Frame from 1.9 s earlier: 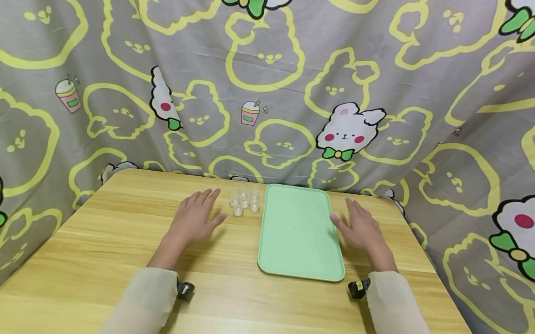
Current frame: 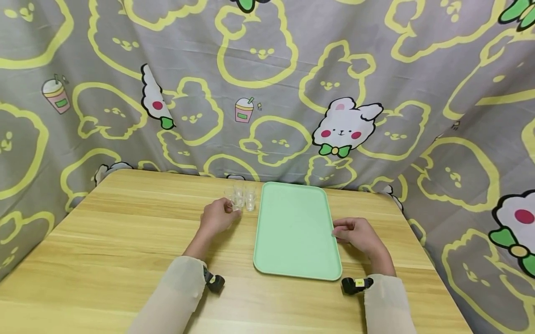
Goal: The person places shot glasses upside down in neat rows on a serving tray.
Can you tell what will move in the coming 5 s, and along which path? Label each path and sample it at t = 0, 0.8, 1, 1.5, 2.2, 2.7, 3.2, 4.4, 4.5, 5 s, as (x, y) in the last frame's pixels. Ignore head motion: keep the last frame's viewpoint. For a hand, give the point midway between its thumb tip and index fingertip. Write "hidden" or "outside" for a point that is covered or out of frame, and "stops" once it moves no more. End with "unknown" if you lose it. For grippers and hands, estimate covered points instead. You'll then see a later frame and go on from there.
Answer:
clear shot glass: (236, 210) (237, 211) (238, 208) (247, 196) (268, 185) (290, 183) (309, 185) (309, 198) stops
left hand: (236, 211) (238, 212) (238, 210) (246, 200) (267, 191) (289, 189) (309, 188) (309, 196) stops

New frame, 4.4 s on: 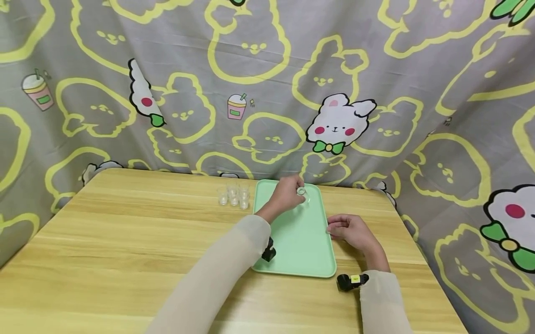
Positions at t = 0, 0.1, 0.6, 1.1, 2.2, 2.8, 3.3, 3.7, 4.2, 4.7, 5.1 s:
left hand: (303, 194) (303, 194) (306, 196) (311, 198) (300, 188) (266, 182) (235, 180) (222, 182) (220, 189) (222, 193) (222, 196)

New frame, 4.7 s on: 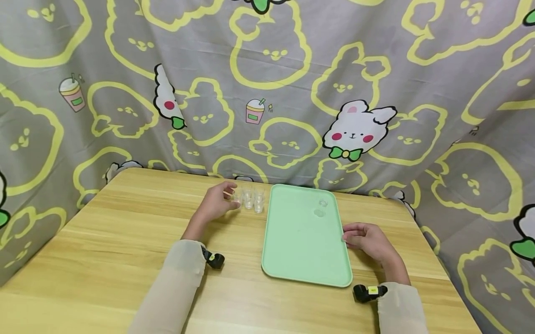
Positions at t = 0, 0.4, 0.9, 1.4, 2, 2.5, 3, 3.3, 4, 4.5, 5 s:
clear shot glass: (237, 199) (237, 198) (237, 198) (236, 197) (233, 191) (238, 184) (256, 185) (266, 184) (288, 186) (298, 190) (299, 195)
left hand: (238, 196) (238, 199) (239, 202) (237, 202) (236, 194) (241, 187) (258, 187) (268, 187) (290, 191) (299, 191) (303, 196)

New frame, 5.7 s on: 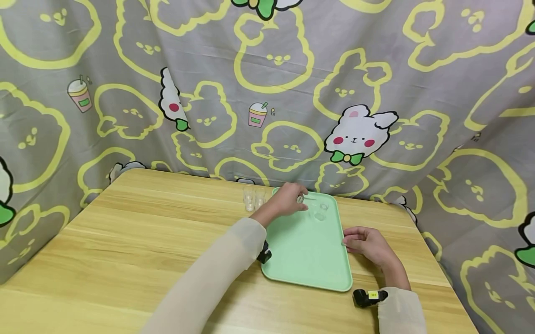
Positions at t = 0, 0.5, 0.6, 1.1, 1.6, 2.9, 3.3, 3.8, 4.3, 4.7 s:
left hand: (309, 201) (311, 202) (312, 203) (314, 206) (317, 207) (266, 179) (249, 183) (243, 189) (245, 193) (246, 195)

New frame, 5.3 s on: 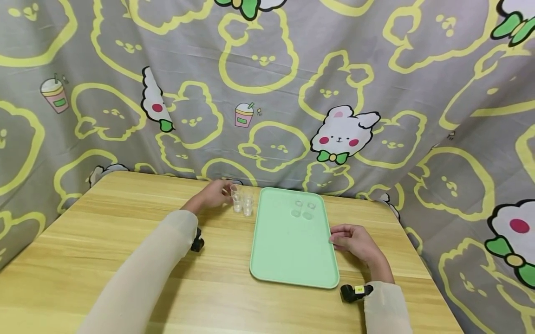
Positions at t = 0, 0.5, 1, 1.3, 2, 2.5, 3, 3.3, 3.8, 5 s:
clear shot glass: (235, 190) (231, 186) (229, 175) (232, 169) (252, 168) (268, 175) (279, 181) (284, 186) (283, 194) (285, 205)
left hand: (234, 197) (232, 190) (229, 179) (233, 172) (254, 170) (268, 178) (277, 184) (280, 188) (287, 194) (291, 203)

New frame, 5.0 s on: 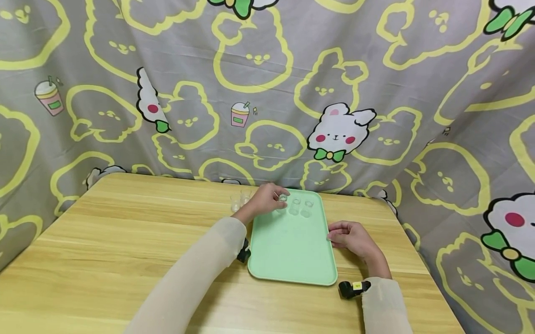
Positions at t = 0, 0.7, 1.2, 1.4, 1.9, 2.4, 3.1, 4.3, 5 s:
clear shot glass: (235, 203) (235, 203) (235, 203) (235, 203) (235, 203) (235, 203) (235, 203) (234, 202) (231, 188)
left hand: (288, 201) (289, 202) (284, 193) (274, 187) (244, 183) (231, 194) (231, 202) (235, 207) (233, 192)

